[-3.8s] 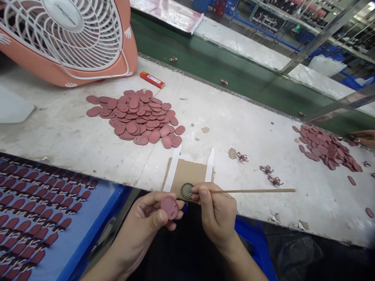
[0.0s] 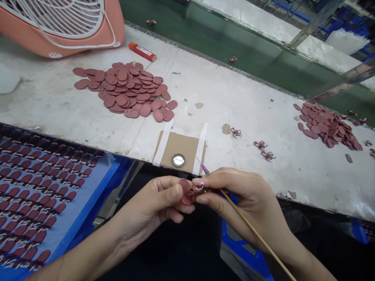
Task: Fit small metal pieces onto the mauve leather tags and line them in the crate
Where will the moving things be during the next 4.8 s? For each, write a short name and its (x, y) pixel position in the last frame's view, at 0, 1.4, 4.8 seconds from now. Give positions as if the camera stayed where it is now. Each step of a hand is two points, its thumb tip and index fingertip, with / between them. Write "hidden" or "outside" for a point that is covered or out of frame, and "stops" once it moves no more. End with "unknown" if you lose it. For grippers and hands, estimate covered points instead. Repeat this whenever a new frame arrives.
wooden stick with purple needle tip: (249, 225) (247, 227) (202, 190)
small stack of mauve leather tags: (186, 192) (184, 189) (174, 193)
small shiny metal clasp: (199, 187) (193, 185) (189, 219)
left hand: (187, 186)/(192, 193) (185, 182)/(190, 189) (177, 196)/(184, 193)
right hand: (197, 197)/(192, 189) (196, 194)/(187, 194) (193, 207)/(180, 198)

